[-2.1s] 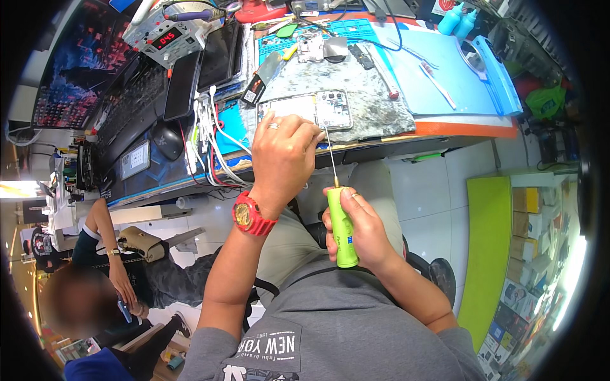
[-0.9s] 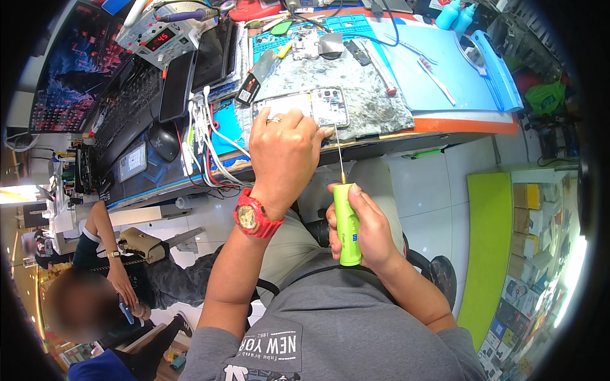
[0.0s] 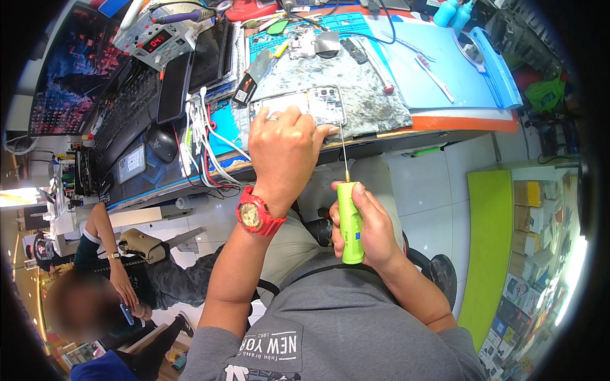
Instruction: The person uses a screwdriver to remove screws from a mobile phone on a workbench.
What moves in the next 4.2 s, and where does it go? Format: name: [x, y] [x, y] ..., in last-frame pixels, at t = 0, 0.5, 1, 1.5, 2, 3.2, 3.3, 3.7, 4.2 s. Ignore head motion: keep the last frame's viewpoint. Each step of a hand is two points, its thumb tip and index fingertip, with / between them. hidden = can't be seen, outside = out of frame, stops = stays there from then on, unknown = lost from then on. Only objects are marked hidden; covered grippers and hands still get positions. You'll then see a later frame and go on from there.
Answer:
green-handled electric screwdriver: [350, 214] [352, 215] [353, 214] [367, 212] [370, 210] [392, 198] [392, 198] [392, 194] [390, 189]
left hand: [328, 129]/[306, 135] [331, 130]/[307, 133] [333, 130]/[307, 132] [332, 134]/[327, 131] [337, 130]/[334, 129] [340, 128]/[335, 128] stops
right hand: [361, 182]/[332, 186] [363, 183]/[333, 187] [366, 182]/[335, 186] [370, 180]/[349, 189] [376, 178]/[350, 187] [385, 175]/[373, 180] [386, 174]/[374, 181] [386, 169]/[374, 179] [384, 165]/[372, 175]

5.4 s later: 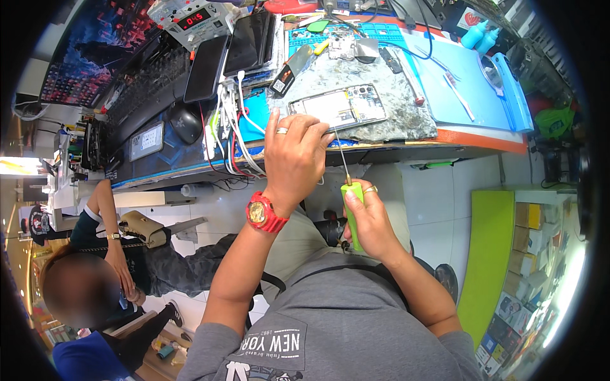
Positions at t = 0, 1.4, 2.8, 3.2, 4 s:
green-handled electric screwdriver: [355, 209] [359, 209] [372, 203] [357, 210] [366, 208]
left hand: [330, 138]/[325, 131] [332, 133]/[326, 130] [333, 134]/[325, 129] [332, 135]/[325, 130] [314, 139]/[311, 129]
right hand: [348, 193]/[344, 188] [357, 188]/[346, 189] [373, 181]/[360, 180] [353, 191]/[346, 189] [363, 191]/[356, 183]

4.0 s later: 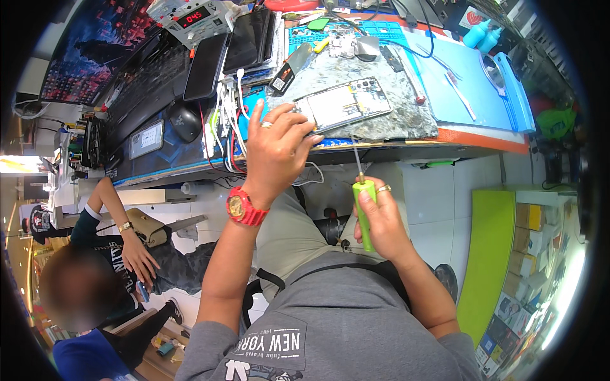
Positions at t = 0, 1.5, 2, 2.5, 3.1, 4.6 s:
green-handled electric screwdriver: [366, 208] [355, 208] [355, 214] [356, 210] [359, 210] [365, 206]
left hand: [313, 138]/[310, 128] [324, 137]/[320, 129] stops
right hand: [362, 190]/[355, 183] [352, 189]/[344, 186] [350, 195]/[343, 189] [353, 192]/[343, 190] [358, 189]/[346, 188] [367, 184]/[353, 183]

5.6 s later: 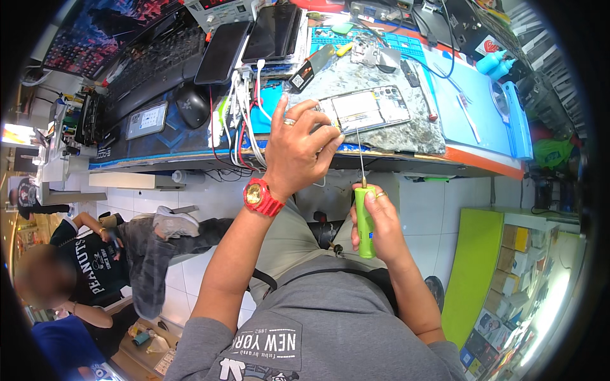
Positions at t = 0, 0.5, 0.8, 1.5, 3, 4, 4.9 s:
green-handled electric screwdriver: [365, 214] [366, 214] [371, 213] [366, 218] [387, 206] [385, 229] [402, 206]
left hand: [339, 140]/[336, 136] [344, 139]/[337, 138] [345, 138]/[336, 139] [346, 138]/[347, 134] [352, 136]/[345, 135] [352, 139]/[366, 129] outside
right hand: [369, 192]/[354, 190] [371, 190]/[354, 189] [379, 189]/[359, 188] [372, 193]/[353, 193] [398, 181]/[377, 180] [384, 220]/[380, 206] [404, 217]/[392, 207]

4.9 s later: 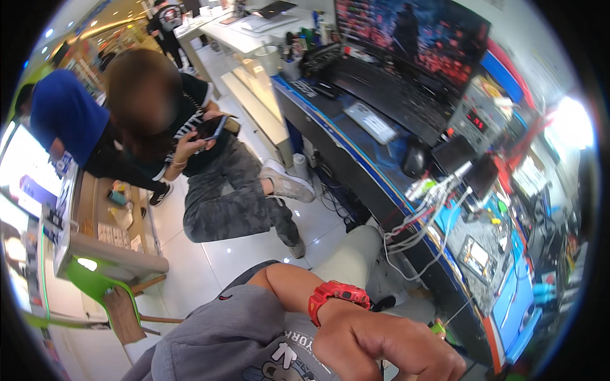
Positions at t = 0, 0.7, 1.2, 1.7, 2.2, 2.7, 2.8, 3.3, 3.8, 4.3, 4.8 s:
green-handled electric screwdriver: [438, 329] [416, 332] [394, 327] [383, 329] [380, 330] hidden hidden [431, 339] hidden hidden [455, 360]
left hand: outside [293, 204]/[297, 205] [376, 268]/[376, 265] [349, 291]/[353, 278] [344, 291]/[347, 278] [338, 289]/[347, 274] [338, 290]/[347, 276] [341, 291]/[345, 278] [338, 284]/[343, 273] [336, 286]/[345, 273] [344, 295]/[347, 281]
right hand: [436, 335]/[431, 325] [429, 324]/[424, 315] [399, 318]/[401, 311] [383, 319]/[389, 312] [378, 321]/[385, 312] unknown

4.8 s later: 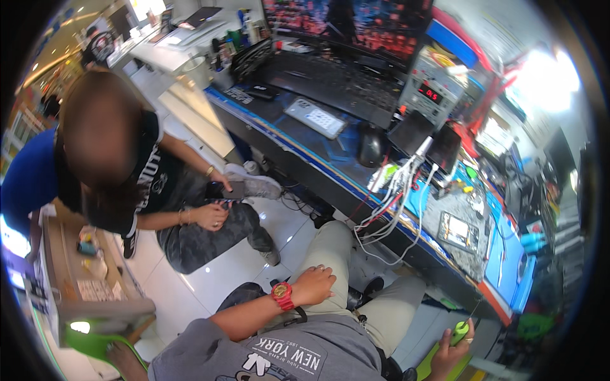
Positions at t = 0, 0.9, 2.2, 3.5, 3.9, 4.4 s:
green-handled electric screwdriver: [460, 331] hidden hidden hidden [406, 310] [409, 303]
right hand: [450, 332]/[468, 321] [503, 334]/[498, 325] [486, 347]/[494, 336] [480, 365]/[489, 367] [400, 314]/[411, 304] [401, 307]/[413, 300]

